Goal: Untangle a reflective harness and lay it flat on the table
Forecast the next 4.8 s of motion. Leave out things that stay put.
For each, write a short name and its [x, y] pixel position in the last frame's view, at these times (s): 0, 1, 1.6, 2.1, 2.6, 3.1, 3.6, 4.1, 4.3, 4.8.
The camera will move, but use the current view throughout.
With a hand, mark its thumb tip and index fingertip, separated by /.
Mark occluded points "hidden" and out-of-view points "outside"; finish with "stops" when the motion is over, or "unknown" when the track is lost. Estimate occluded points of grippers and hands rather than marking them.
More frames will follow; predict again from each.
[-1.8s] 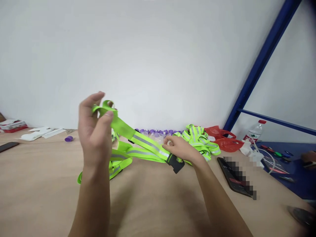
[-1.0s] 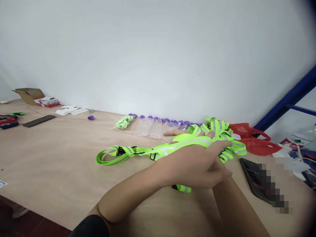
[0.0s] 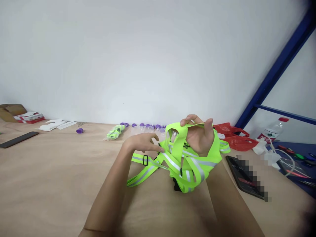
neon green reflective harness: [180, 158] [173, 156] [159, 156] [166, 161] [171, 162] [174, 161] [179, 162] [182, 164] [176, 165] [177, 179]
left hand: [165, 151]/[160, 142] [157, 123]/[151, 123] [163, 121]/[164, 111] [156, 125]/[153, 129] [149, 151]/[148, 150] [147, 147]/[152, 145] [164, 160]/[155, 161] [171, 187]/[155, 184] [165, 184]/[156, 184] [171, 192]/[169, 185]
right hand: [207, 114]/[187, 121] [181, 127]/[178, 128] [168, 130]/[161, 131] [178, 123]/[173, 126] [188, 118]/[183, 126] [196, 114]/[209, 132] [198, 113]/[212, 131] [196, 115]/[207, 130] [195, 118]/[207, 133] [193, 137]/[216, 149]

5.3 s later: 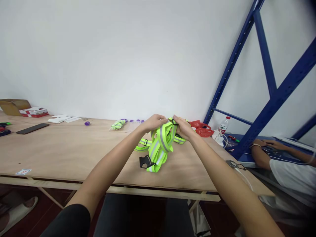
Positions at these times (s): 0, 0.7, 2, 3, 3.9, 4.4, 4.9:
neon green reflective harness: [159, 145] [156, 135] [159, 137] [158, 137] [157, 135] [159, 151] [159, 152]
left hand: [172, 121]/[167, 126] [164, 104]/[165, 104] [169, 98]/[171, 91] [148, 93]/[149, 85] [131, 90]/[133, 85] [142, 140]/[142, 135] [139, 135]/[139, 136]
right hand: [172, 115]/[171, 121] [166, 130]/[170, 135] [171, 136]/[167, 139] [169, 151]/[170, 152] [180, 152]/[187, 159] [195, 154]/[197, 156] [197, 155]/[198, 157]

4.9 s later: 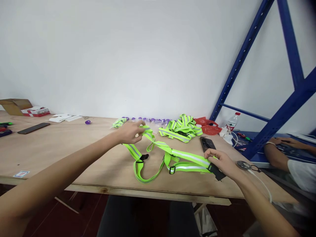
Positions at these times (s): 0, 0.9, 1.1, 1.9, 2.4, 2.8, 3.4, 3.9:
neon green reflective harness: [163, 153] [147, 151] [146, 150] [146, 153] [142, 149] [137, 146] [152, 128] [143, 128]
left hand: [140, 135]/[140, 136] [138, 103]/[134, 106] [150, 105]/[145, 104] [144, 146]/[143, 137] [133, 116]/[129, 121] [132, 110]/[126, 115] [94, 108]/[83, 114] [75, 104]/[70, 106]
right hand: [206, 157]/[206, 159] [199, 161]/[197, 162] [181, 149]/[180, 148] [157, 125]/[156, 123] [151, 145]/[152, 145] [141, 145]/[143, 145] [210, 95]/[215, 103] [192, 118]/[198, 118]

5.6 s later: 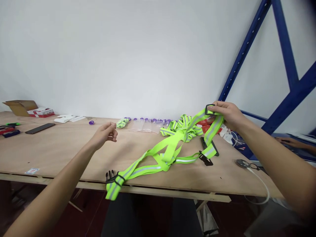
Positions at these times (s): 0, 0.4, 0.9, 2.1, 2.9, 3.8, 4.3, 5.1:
neon green reflective harness: [170, 150] [180, 154] [194, 151] [168, 120] [167, 119] [173, 116] [170, 118] [173, 114]
left hand: [118, 124]/[115, 129] [179, 153]/[176, 150] [192, 146]/[189, 144] [168, 86]/[164, 84] [158, 93]/[160, 103] [169, 94]/[166, 103] [164, 110]/[163, 112] [140, 103]/[137, 94]
right hand: [205, 109]/[211, 110] [202, 106]/[212, 109] [212, 96]/[220, 101] [174, 116]/[175, 118] [174, 107]/[173, 111] [174, 107]/[174, 107] [175, 105]/[171, 109] [189, 101]/[181, 103]

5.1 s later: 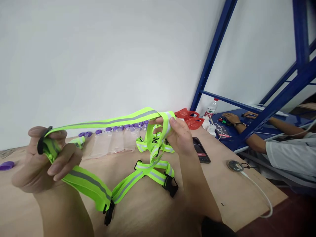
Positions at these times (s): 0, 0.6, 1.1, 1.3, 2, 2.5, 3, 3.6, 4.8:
neon green reflective harness: [143, 158] [125, 148] [127, 136] [133, 130] [130, 120] [139, 139] [133, 153] [127, 157] [132, 158]
left hand: [43, 157]/[25, 132] [20, 151]/[25, 123] [87, 134]/[88, 121] [97, 131]/[101, 121] [137, 142]/[130, 128] [125, 135]/[128, 135] [125, 137]/[122, 138] [114, 132]/[116, 133] [117, 129]/[123, 138]
right hand: [170, 117]/[156, 122] [144, 27]/[129, 53] [107, 57]/[139, 81] [102, 61]/[135, 74] [99, 45]/[124, 50] [117, 80]/[147, 88] [117, 116]/[137, 120] [113, 123]/[130, 132] [122, 122]/[122, 124]

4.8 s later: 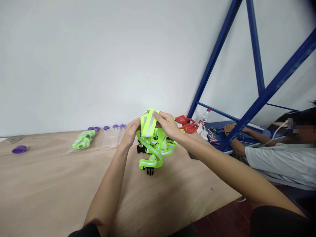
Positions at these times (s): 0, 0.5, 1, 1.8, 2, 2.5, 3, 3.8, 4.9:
neon green reflective harness: [152, 140] [154, 136] [160, 133] [169, 142] [168, 145] [161, 140] [158, 153] [154, 141] [163, 129]
left hand: [142, 119]/[144, 126] [136, 123]/[135, 121] [123, 117]/[111, 107] [120, 119]/[112, 123] [124, 138]/[122, 123] [123, 144]/[135, 126] [153, 132]/[148, 147] [143, 108]/[149, 120] unknown
right hand: [152, 112]/[146, 115] [155, 110]/[166, 119] [178, 99]/[171, 103] [185, 124]/[184, 129] [187, 120]/[186, 127] [178, 119]/[170, 118] [159, 133]/[158, 137] [173, 156]/[171, 154] [182, 164]/[180, 159]

